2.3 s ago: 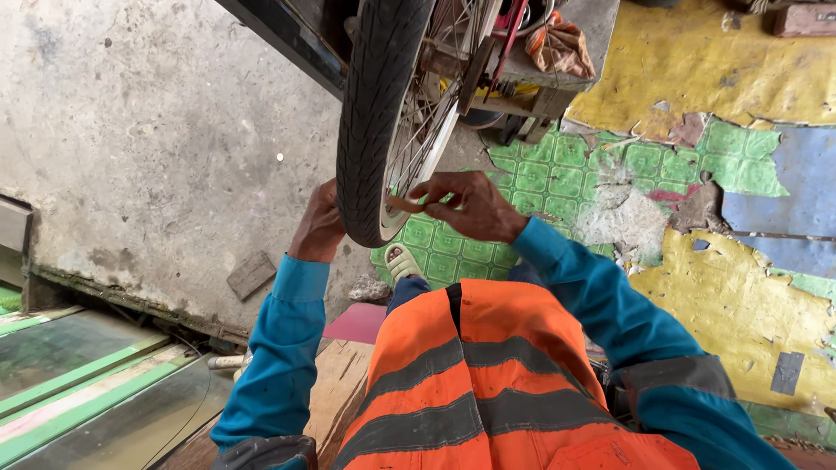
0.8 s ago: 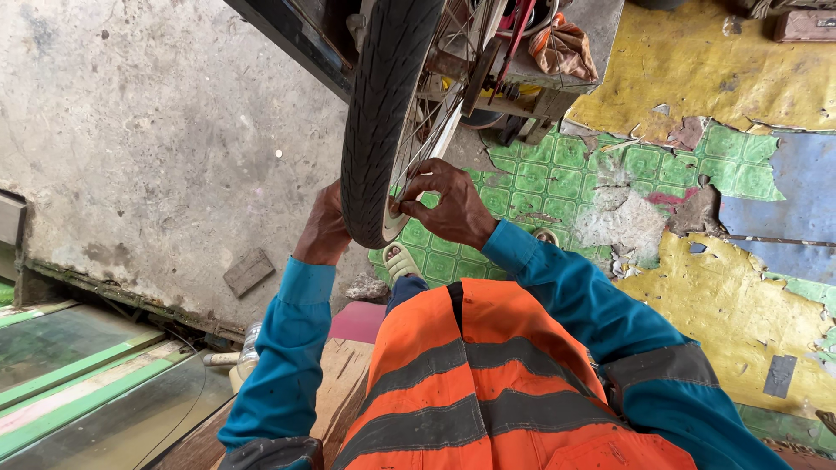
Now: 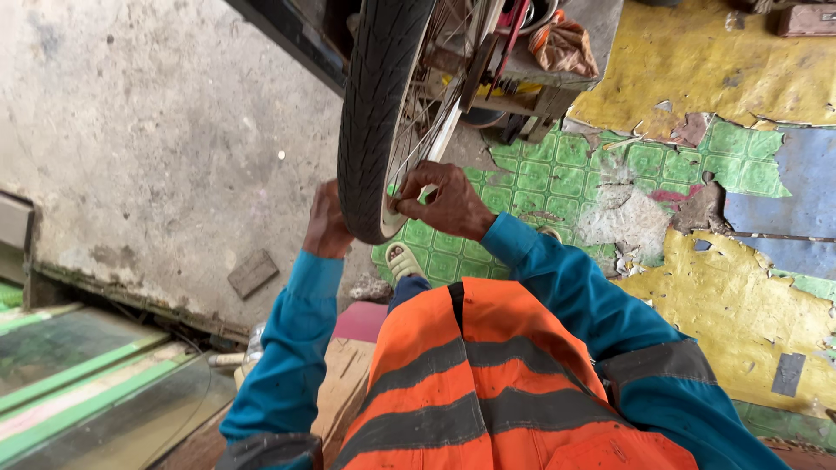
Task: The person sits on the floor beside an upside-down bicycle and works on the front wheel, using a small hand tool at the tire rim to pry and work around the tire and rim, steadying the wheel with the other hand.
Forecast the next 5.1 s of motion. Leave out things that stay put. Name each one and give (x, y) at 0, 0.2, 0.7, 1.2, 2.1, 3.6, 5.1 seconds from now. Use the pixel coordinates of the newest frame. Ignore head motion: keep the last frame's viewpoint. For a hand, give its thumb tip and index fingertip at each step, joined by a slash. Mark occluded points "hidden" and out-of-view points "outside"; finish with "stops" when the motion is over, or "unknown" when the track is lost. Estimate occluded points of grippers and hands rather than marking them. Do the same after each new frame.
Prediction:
left hand: (345, 181)/(361, 172) (358, 190)/(363, 176) (363, 187)/(362, 183) (367, 191)/(363, 197) (371, 201)/(376, 193) (379, 205)/(375, 175) (367, 195)/(374, 185)
right hand: (402, 203)/(407, 202) (399, 199)/(410, 198) (401, 208)/(406, 206) (400, 203)/(404, 204) (401, 200)/(412, 203) (414, 203)/(425, 203) (399, 211)/(408, 207)

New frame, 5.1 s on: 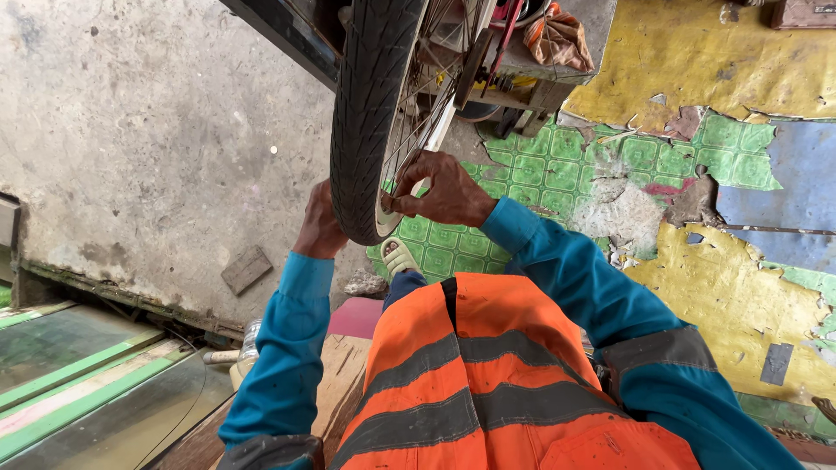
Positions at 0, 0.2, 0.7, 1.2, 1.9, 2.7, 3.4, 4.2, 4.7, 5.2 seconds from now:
left hand: (361, 192)/(368, 181) (370, 206)/(365, 185) (357, 195)/(366, 189) (350, 190)/(362, 182) (339, 174)/(355, 168) (366, 207)/(368, 191) (357, 208)/(363, 201) (359, 208)/(361, 194) (362, 215)/(360, 183) (352, 217)/(351, 185)
right hand: (394, 208)/(402, 203) (394, 197)/(401, 197) (391, 208)/(403, 204) (397, 208)/(399, 205) (398, 206)/(403, 203) (411, 199)/(422, 196) (415, 204)/(429, 199) (385, 213)/(392, 211) stops

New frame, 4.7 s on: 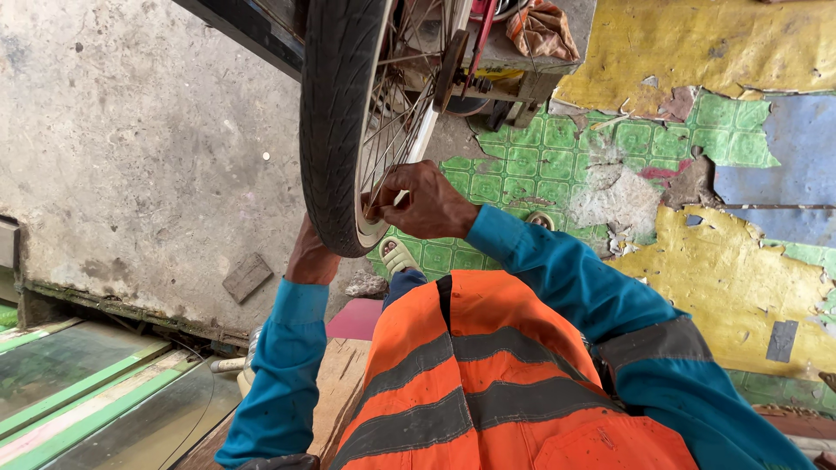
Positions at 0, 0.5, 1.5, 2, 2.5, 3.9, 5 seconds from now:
bicycle wheel with black tire and white rim: (370, 101) (364, 98) (362, 101) (354, 96) (344, 94) (353, 99) (354, 99)
left hand: (354, 220)/(351, 187) (345, 222)/(343, 189) (332, 201)/(349, 186) (341, 211)/(348, 193) (333, 211)/(342, 195) (323, 211)/(334, 189) (339, 219)/(334, 194)
right hand: (381, 214)/(377, 211) (381, 212)/(382, 210) (377, 217)/(378, 213) (378, 211)/(379, 210) (375, 207)/(379, 205) (397, 214)/(404, 211) (381, 211)/(373, 205)

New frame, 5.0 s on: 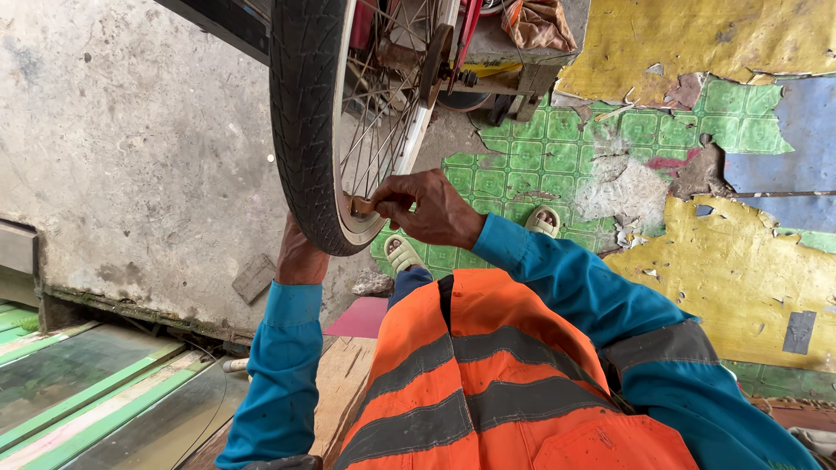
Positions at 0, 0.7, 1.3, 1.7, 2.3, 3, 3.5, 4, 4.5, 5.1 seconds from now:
small flat brown strip tool: (362, 205) (364, 205) (364, 205) (365, 204) (362, 207) (367, 202) (366, 203) (365, 204) (365, 206) (378, 208)
left hand: (338, 218)/(334, 193) (345, 212)/(341, 194) (339, 210)/(340, 192) (343, 209)/(342, 192) (341, 206)/(347, 190) (341, 208)/(342, 186) (329, 199)/(340, 184) (310, 185)/(328, 173) (335, 198)/(342, 186) (342, 213)/(340, 192)
right hand: (379, 209)/(371, 203) (376, 206)/(376, 192) (381, 207)/(375, 189) (383, 204)/(375, 190) (376, 215)/(375, 196) (385, 201)/(380, 189) (382, 202)/(379, 190) (382, 210)/(377, 193) (384, 204)/(378, 190) (413, 214)/(403, 210)

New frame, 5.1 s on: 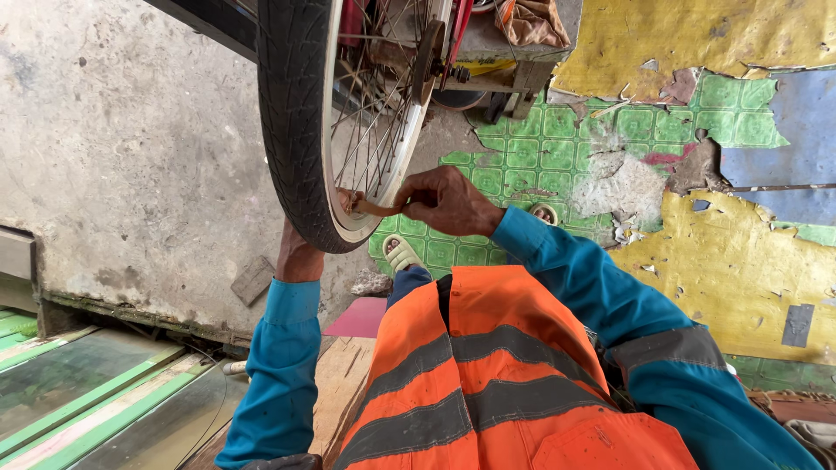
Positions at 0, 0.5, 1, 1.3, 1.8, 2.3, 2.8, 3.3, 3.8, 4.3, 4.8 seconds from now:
small flat brown strip tool: (375, 208) (370, 209) (363, 207) (361, 205) (355, 208) (361, 206) (355, 206) (353, 207) (357, 208) (377, 203) (356, 213)
left hand: (339, 213)/(337, 192) (342, 214)/(342, 189) (341, 222)/(342, 199) (342, 226)/(345, 200) (338, 225)/(343, 203) (332, 217)/(330, 196) (330, 215)/(322, 186) (322, 208)/(318, 187) (326, 222)/(329, 199) stops
right hand: (410, 212)/(400, 208) (402, 217)/(390, 214) (377, 210)/(373, 205) (372, 210)/(370, 200) (369, 213)/(365, 207) (381, 205)/(384, 205) (371, 208)/(372, 205) (371, 211)/(370, 210) (381, 207)/(376, 205) (401, 209)/(396, 208) (378, 213)/(374, 213)

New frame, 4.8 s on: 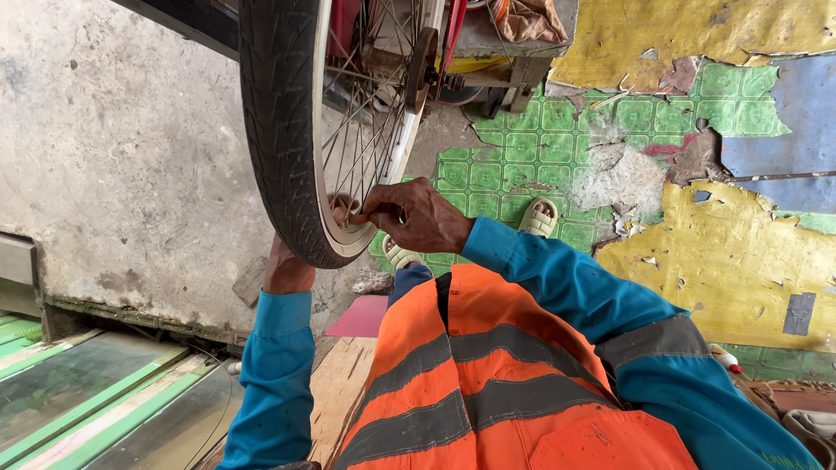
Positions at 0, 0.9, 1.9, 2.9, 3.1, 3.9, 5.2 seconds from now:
small flat brown strip tool: (354, 217) (354, 215) (349, 215) (352, 214) (352, 216) (373, 220) (355, 213)
left hand: (331, 227)/(331, 205) (328, 229)/(329, 204) (323, 221)/(321, 196) (309, 217)/(322, 205) (316, 211)/(326, 203) (328, 219)/(330, 210) (315, 218)/(324, 200)
right hand: (376, 217)/(372, 216) (373, 214)/(380, 214) (366, 218)/(369, 217) (368, 212)/(373, 212) (372, 217)/(376, 217) (398, 219)/(395, 217) (374, 213)/(382, 211)

